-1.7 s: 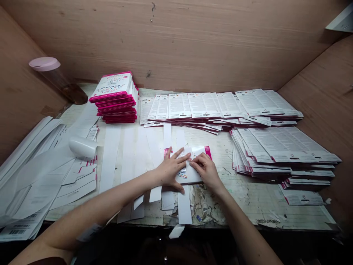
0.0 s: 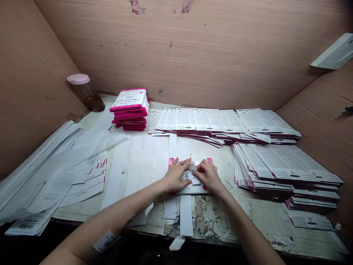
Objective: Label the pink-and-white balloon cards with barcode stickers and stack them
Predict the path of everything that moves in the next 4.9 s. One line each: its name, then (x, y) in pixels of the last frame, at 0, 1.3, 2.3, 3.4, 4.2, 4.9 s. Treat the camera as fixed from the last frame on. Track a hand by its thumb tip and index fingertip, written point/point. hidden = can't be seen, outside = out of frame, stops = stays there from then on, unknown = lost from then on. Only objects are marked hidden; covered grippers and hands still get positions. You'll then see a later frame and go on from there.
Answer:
bundle of pink-and-white balloon cards: (191, 177) (198, 168) (130, 97) stops
bundle of pink-and-white balloon cards: hidden hidden hidden (272, 165) (251, 195) (238, 202)
barcode sticker: (192, 169) (201, 161) (130, 96) stops
left hand: (191, 183)/(193, 159) (198, 161)/(194, 154) (125, 97)/(120, 94) (174, 183)/(181, 180) (206, 194)/(200, 155) (204, 189)/(212, 179)
right hand: (193, 170)/(197, 173) (219, 188)/(220, 176) (225, 204)/(223, 197) (267, 181)/(260, 166) (267, 218)/(271, 202) (243, 215)/(257, 204)

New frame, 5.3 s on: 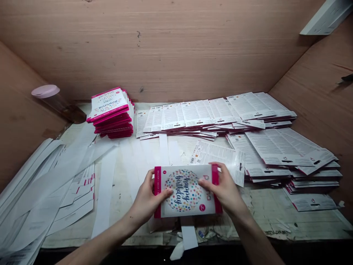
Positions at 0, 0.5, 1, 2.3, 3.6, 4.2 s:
bundle of pink-and-white balloon cards: (187, 191) (186, 186) (188, 186) (183, 184) (187, 183) (183, 186)
white paper strip: (188, 230) (188, 230) (169, 157) (178, 198) stops
barcode sticker: hidden hidden hidden hidden (150, 247) (182, 176)
left hand: (173, 188)/(163, 172) (178, 217)/(177, 182) (175, 216)/(174, 178) (178, 216)/(181, 179) (181, 200)/(179, 175) (179, 199)/(179, 175)
right hand: (202, 181)/(212, 169) (189, 171)/(192, 162) (175, 147)/(175, 147) (183, 186)/(185, 190) outside (180, 178)/(183, 181)

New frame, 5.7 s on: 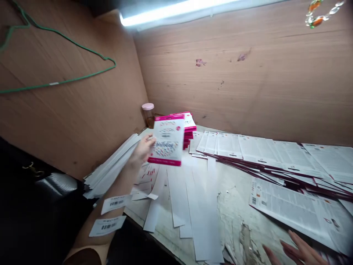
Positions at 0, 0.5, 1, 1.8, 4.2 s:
bundle of pink-and-white balloon cards: (167, 140) (151, 140) stops
bundle of pink-and-white balloon cards: hidden hidden hidden (309, 248) outside
barcode sticker: (167, 135) (152, 138) stops

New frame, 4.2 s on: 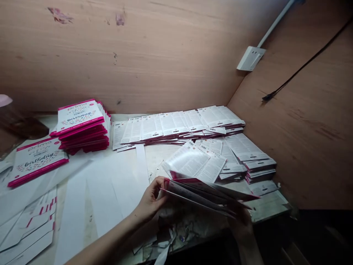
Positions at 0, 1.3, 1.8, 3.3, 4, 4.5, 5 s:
bundle of pink-and-white balloon cards: (207, 196) (177, 231) (141, 204) (136, 186) (134, 190) (130, 188) (135, 183)
loose white-backed balloon cards: (194, 162) (186, 160) (209, 155) (188, 167) stops
white paper strip: hidden hidden hidden (124, 160) (117, 162) (128, 181) (133, 186)
left hand: (170, 193)/(164, 191) (141, 212)/(143, 214) (114, 210)/(114, 214) (134, 217)/(130, 188) (137, 214)/(131, 190) (132, 215)/(125, 180) (131, 211)/(131, 177)
right hand: (230, 209)/(226, 200) (186, 178)/(173, 164) (206, 179)/(202, 162) (131, 162)/(131, 158) (112, 160)/(122, 160) (129, 177)/(121, 179) (141, 220)/(138, 212)

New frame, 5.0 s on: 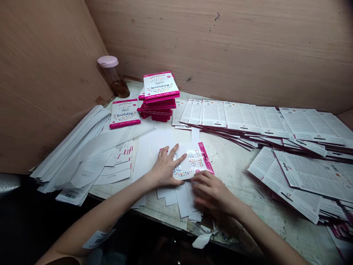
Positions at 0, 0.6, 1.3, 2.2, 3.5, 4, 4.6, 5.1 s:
bundle of pink-and-white balloon cards: (189, 161) (185, 162) (184, 162) (187, 163) (185, 162) (168, 139) (145, 107) (145, 107)
bundle of pink-and-white balloon cards: hidden hidden hidden hidden hidden hidden (286, 172) (293, 173)
white paper strip: (187, 163) (191, 172) (188, 167) (185, 165) hidden hidden hidden hidden
barcode sticker: hidden hidden hidden (168, 228) (184, 161) hidden hidden hidden
left hand: (182, 183)/(187, 155) (186, 192)/(188, 155) (190, 177)/(186, 147) (187, 171)/(184, 144) (176, 153)/(172, 145) unknown
right hand: (193, 196)/(191, 188) (193, 173)/(193, 178) (184, 158)/(186, 160) (174, 205)/(174, 208) (205, 173)/(215, 157) unknown

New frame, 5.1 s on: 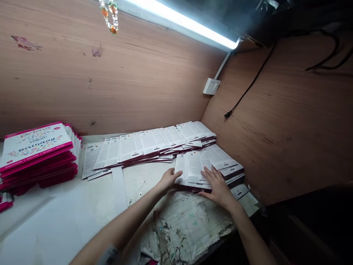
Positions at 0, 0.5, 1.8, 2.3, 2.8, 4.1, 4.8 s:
bundle of pink-and-white balloon cards: (193, 169) (199, 169) (201, 211) (203, 214) (196, 222) (127, 218) (125, 215)
single balloon card with white printed back: hidden hidden hidden (201, 168) (185, 175) stops
white paper strip: (120, 191) (120, 191) (120, 191) (120, 191) (120, 191) (116, 184) (124, 216)
left hand: (185, 172)/(181, 171) (200, 177)/(199, 175) (175, 203)/(175, 183) (176, 202)/(177, 194) (165, 207)/(167, 200) (114, 258)/(117, 208) (115, 256)/(122, 202)
right hand: (200, 190)/(202, 172) (212, 187)/(204, 171) (232, 228)/(216, 213) (245, 197)/(236, 180) (205, 218)/(201, 214) (115, 184)/(119, 186) outside

